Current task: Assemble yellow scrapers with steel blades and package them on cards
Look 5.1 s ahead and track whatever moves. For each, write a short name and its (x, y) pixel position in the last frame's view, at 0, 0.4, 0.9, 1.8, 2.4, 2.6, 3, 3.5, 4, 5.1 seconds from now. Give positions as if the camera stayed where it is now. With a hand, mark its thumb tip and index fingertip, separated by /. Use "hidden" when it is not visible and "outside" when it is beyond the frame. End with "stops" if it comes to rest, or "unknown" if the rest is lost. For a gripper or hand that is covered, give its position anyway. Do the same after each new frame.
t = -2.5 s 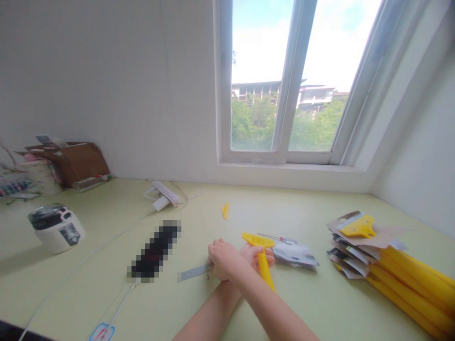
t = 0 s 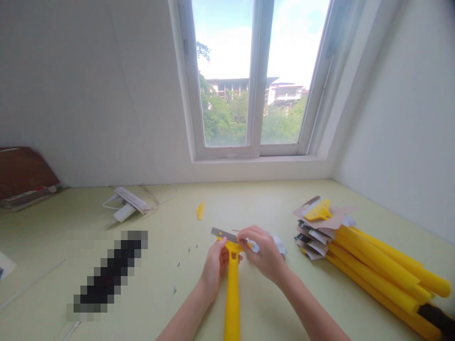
left hand: (226, 239)/(235, 244) (221, 237)/(234, 243) (222, 237)/(232, 242) (228, 239)/(234, 236) (227, 238)/(232, 231) (225, 236)/(229, 229) (225, 237)/(229, 228) (222, 237)/(226, 234) (229, 241)/(238, 242) (226, 239)/(227, 250)
right hand: (243, 241)/(238, 244) (244, 243)/(238, 243) (242, 243)/(238, 241) (245, 240)/(241, 237) (247, 234)/(245, 233) (247, 235)/(243, 232) (245, 235)/(241, 232) (242, 237)/(240, 240) (241, 238)/(244, 246) (234, 219)/(228, 221)

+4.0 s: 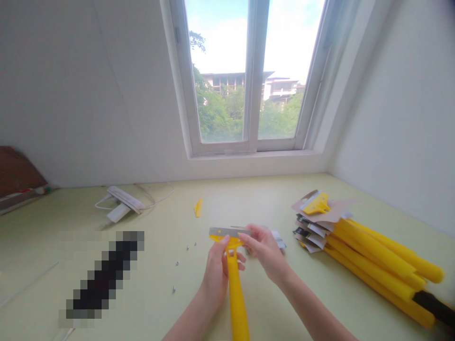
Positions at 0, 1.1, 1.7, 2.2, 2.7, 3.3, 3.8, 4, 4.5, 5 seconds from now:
yellow scraper handle: (235, 284) (226, 284) (225, 280) (224, 276) (225, 284) (225, 286) stops
steel scraper blade: (227, 232) (224, 237) (220, 235) (216, 234) (216, 234) (216, 235) (216, 235) (215, 237) (210, 239) hidden
yellow plastic clamp plate: (198, 207) (198, 207) (200, 206) (201, 206) (221, 226) (226, 233) (226, 233) (224, 234) (220, 240) (219, 242)
left hand: (228, 238)/(237, 239) (225, 237)/(227, 247) unknown
right hand: (240, 235)/(244, 242) (233, 216)/(226, 218) (186, 209)/(188, 206) (195, 204)/(195, 203) (227, 231)/(224, 230) (234, 237)/(229, 233) (235, 236)/(231, 237) (233, 238)/(230, 238) (233, 242)/(226, 242) (231, 242)/(222, 241)

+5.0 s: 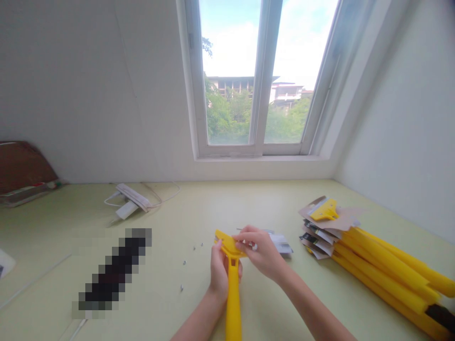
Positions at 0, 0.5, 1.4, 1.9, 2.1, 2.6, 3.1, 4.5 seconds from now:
steel scraper blade: hidden hidden hidden hidden hidden (227, 236) (229, 233) (265, 260)
yellow plastic clamp plate: (228, 242) (228, 242) (226, 244) (228, 245) (229, 244) (230, 243) (233, 241) (260, 262)
left hand: (222, 241)/(237, 248) (222, 241)/(236, 249) (223, 239)/(235, 249) (227, 240)/(235, 250) (228, 241)/(236, 251) (228, 241)/(236, 252) (233, 243)/(240, 254) (249, 256)/(256, 269)
right hand: (239, 244)/(230, 243) (238, 244)/(228, 240) (236, 252)/(229, 244) (240, 253)/(231, 245) (241, 253)/(232, 245) (242, 251)/(234, 249) (242, 246)/(235, 246) (246, 244)/(249, 251)

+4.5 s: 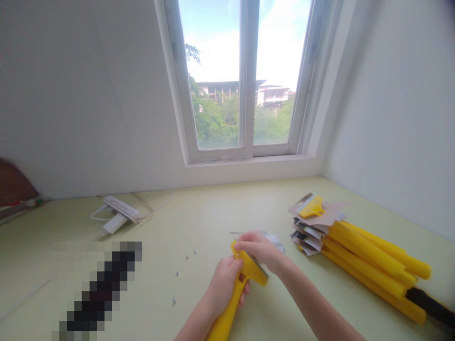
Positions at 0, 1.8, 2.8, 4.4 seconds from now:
yellow plastic clamp plate: (250, 265) hidden (235, 252) hidden
right hand: (237, 248)/(240, 255) (209, 237)/(207, 237) (230, 248)/(228, 240) (210, 252)/(206, 252)

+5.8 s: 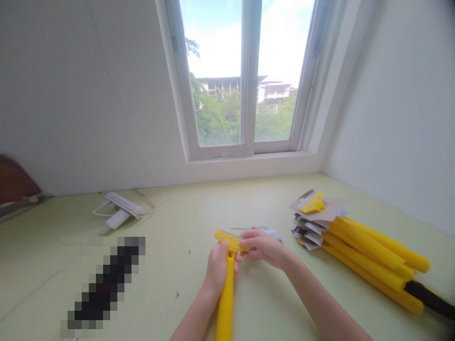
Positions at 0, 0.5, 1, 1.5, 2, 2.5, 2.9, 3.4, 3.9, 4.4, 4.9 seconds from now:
yellow scraper handle: (228, 284) (226, 282) (228, 276) (232, 262) (232, 245) (205, 258) (187, 249) (198, 254) (230, 255) (234, 264) (232, 263)
steel scraper blade: (232, 234) (230, 233) (236, 226) (238, 226) (236, 227) (213, 215) (195, 205) (213, 207) (241, 214) stops
yellow plastic clamp plate: (230, 241) (229, 239) (235, 232) (237, 232) (235, 234) (208, 215) hidden hidden hidden hidden hidden
small metal screw: (190, 252) (190, 252) (190, 252) (190, 252) (190, 252) hidden hidden hidden hidden (245, 226) hidden
left hand: (228, 241)/(238, 253) (227, 239)/(236, 249) (228, 238)/(219, 227) (232, 264)/(246, 236) (228, 267)/(243, 239) (214, 239)/(209, 220) (194, 230)/(186, 213) (207, 237)/(203, 215) (239, 243)/(234, 222) (243, 254)/(239, 229) (241, 251)/(236, 226)
right hand: (241, 245)/(238, 244) (240, 244)/(244, 247) (244, 237)/(246, 240) (246, 237)/(247, 240) (244, 237)/(246, 241) (232, 239)/(224, 238) (193, 249)/(187, 245) (217, 254)/(210, 254) (254, 218)/(255, 218) (247, 225)/(246, 226) (249, 221)/(245, 218)

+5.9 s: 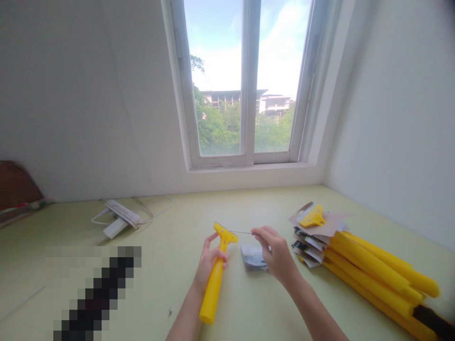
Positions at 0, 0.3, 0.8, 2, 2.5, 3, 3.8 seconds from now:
right hand: (261, 237)/(251, 235) (261, 238)/(251, 235) (261, 239)/(251, 236) (257, 240)/(249, 236) (259, 234)/(256, 238) (259, 233)/(261, 238) (261, 232)/(262, 238)

